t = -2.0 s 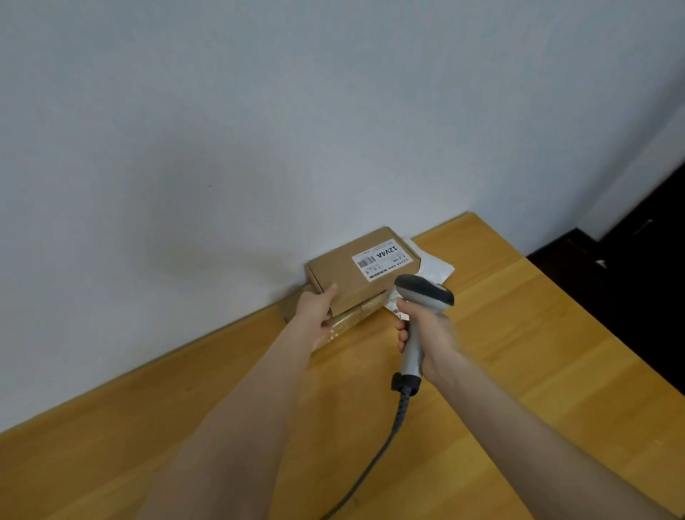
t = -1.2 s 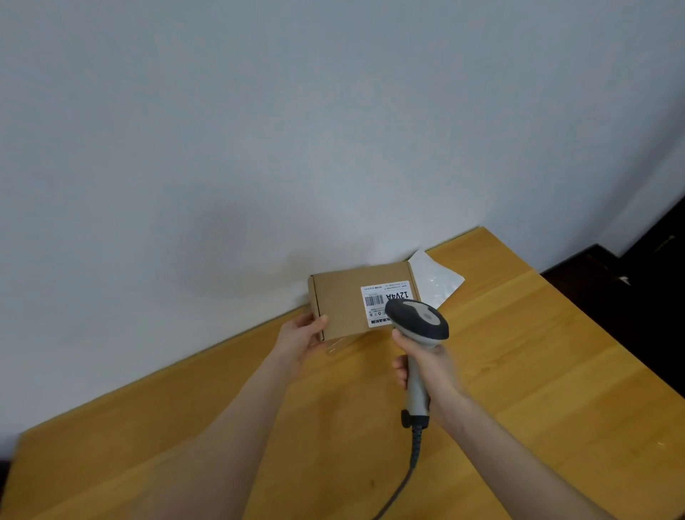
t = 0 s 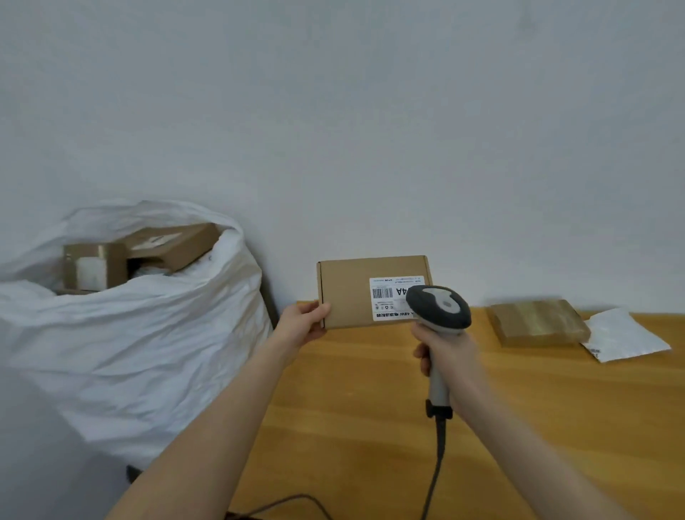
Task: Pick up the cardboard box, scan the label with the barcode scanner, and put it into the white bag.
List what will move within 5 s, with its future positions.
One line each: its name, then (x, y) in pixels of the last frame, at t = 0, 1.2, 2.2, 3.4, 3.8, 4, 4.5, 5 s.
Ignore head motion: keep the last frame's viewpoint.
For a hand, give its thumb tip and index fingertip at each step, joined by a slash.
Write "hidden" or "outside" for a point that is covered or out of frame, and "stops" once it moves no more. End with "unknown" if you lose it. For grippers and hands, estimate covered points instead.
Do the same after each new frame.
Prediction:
cardboard box with 12V4A label: (374, 291) (161, 236) (136, 221) stops
taped cardboard box with red sticker: (537, 323) (537, 323) (537, 323) (530, 316) (532, 330) (538, 336) (556, 360) (563, 350)
gray and black barcode scanner: (440, 340) (146, 228) (277, 288) (589, 342) (577, 341) (582, 340) (590, 373) (602, 377)
left hand: (328, 306)/(326, 305) (64, 216)/(62, 225) (266, 239)/(276, 223) (514, 317)/(491, 289) (516, 335)/(491, 310) (518, 337)/(495, 312) (547, 370)/(513, 348) (542, 369)/(536, 342)
right hand: (409, 327)/(412, 335) (128, 222)/(130, 229) (265, 271)/(267, 276) (569, 329)/(570, 335) (558, 328)/(559, 335) (563, 328)/(564, 333) (571, 353)/(574, 360) (586, 354)/(586, 365)

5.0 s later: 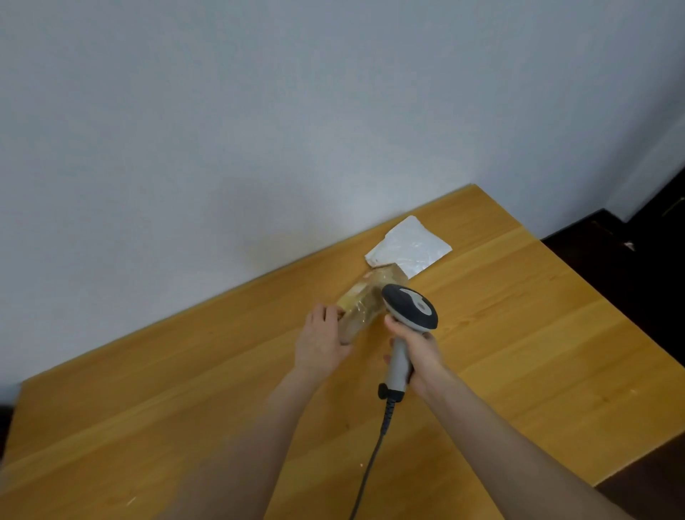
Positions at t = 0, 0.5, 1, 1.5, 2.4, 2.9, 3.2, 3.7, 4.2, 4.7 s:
taped cardboard box with red sticker: (370, 301) (366, 331) (329, 358) (145, 476) outside outside outside outside outside outside
gray and black barcode scanner: (405, 335) (402, 358) (393, 354) outside outside outside outside outside outside outside
left hand: (353, 342)/(341, 309) (343, 329)/(343, 336) (313, 380)/(310, 370) (179, 500)/(160, 455) outside outside outside outside outside outside
right hand: (382, 319)/(389, 321) (380, 341)/(384, 345) (364, 341)/(370, 332) outside outside outside outside outside outside outside

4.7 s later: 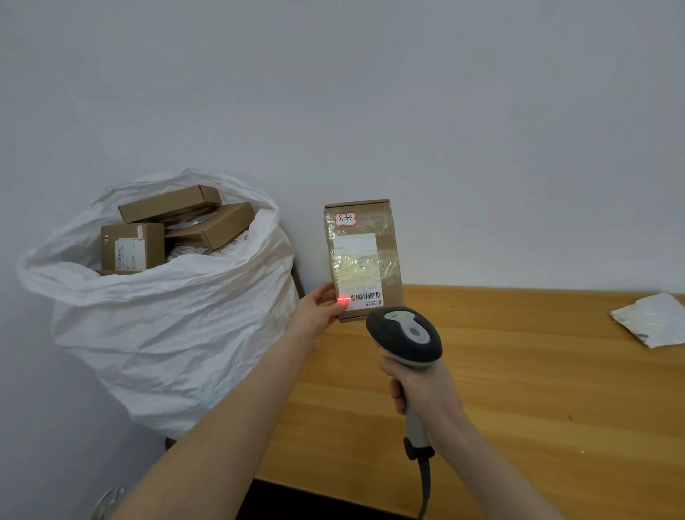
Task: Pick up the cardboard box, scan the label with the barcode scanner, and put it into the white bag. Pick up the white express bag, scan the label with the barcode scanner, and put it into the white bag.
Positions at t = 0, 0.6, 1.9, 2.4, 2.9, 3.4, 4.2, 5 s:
taped cardboard box with red sticker: (364, 259) (238, 226) (116, 245) stops
small white express bag: (653, 319) (653, 319) (653, 319) (653, 319) (653, 319) (656, 337) (633, 332) (443, 345)
gray and black barcode scanner: (410, 371) (305, 278) (322, 245) (645, 335) outside outside outside (532, 428)
left hand: (346, 306)/(337, 286) (224, 267)/(209, 255) (287, 226)/(290, 208) (550, 294)/(554, 274) (666, 340)/(648, 310) (646, 332)/(642, 332) (616, 331)/(630, 330) (425, 348)/(428, 346)
right hand: (379, 364)/(387, 384) (273, 275)/(279, 283) (304, 230)/(308, 236) (620, 309)/(620, 317) outside outside outside (491, 405)/(491, 412)

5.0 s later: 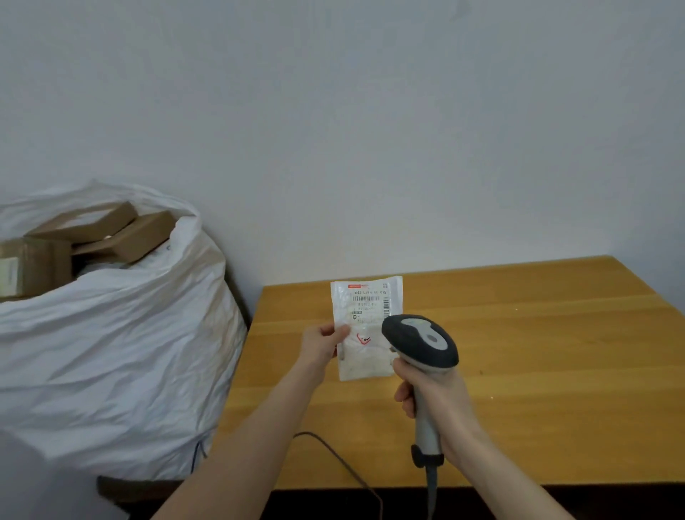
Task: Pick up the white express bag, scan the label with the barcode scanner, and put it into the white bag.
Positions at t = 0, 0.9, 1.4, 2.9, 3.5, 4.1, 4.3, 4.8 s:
small white express bag: (367, 327) (340, 341) (347, 342) outside outside stops
gray and black barcode scanner: (424, 376) (392, 390) (397, 374) (135, 239) (129, 229) (119, 199) (102, 214) (61, 239)
large white woven sack: (112, 338) (112, 338) (112, 338) (112, 338) (118, 337) (96, 304) (95, 310) (86, 318)
left hand: (348, 330)/(350, 329) (325, 341)/(327, 339) (327, 343)/(328, 339) (43, 244)/(42, 250) (118, 302)/(111, 272) (62, 231)/(53, 217) (24, 268)/(21, 233) outside
right hand: (392, 364)/(394, 370) (359, 382)/(363, 390) (364, 362)/(366, 364) (112, 235)/(117, 239) (102, 229)/(107, 233) (88, 195)/(100, 196) (66, 213)/(84, 212) (28, 247)/(46, 243)

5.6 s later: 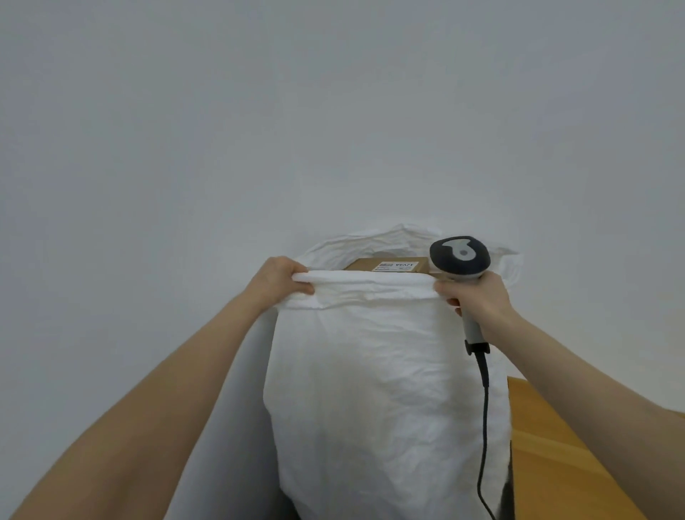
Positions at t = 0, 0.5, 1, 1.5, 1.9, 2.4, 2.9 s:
gray and black barcode scanner: (466, 286) (539, 297) (585, 311) outside outside outside outside
large white woven sack: (387, 373) (390, 377) (409, 354) (337, 367) stops
left hand: (310, 291)/(308, 287) (484, 310)/(446, 298) (519, 277)/(500, 251) (576, 348)/(581, 330) (628, 407)/(618, 388) outside outside
right hand: (437, 288)/(446, 284) (507, 278)/(521, 282) (556, 288)/(559, 296) (647, 362)/(651, 383) outside outside outside

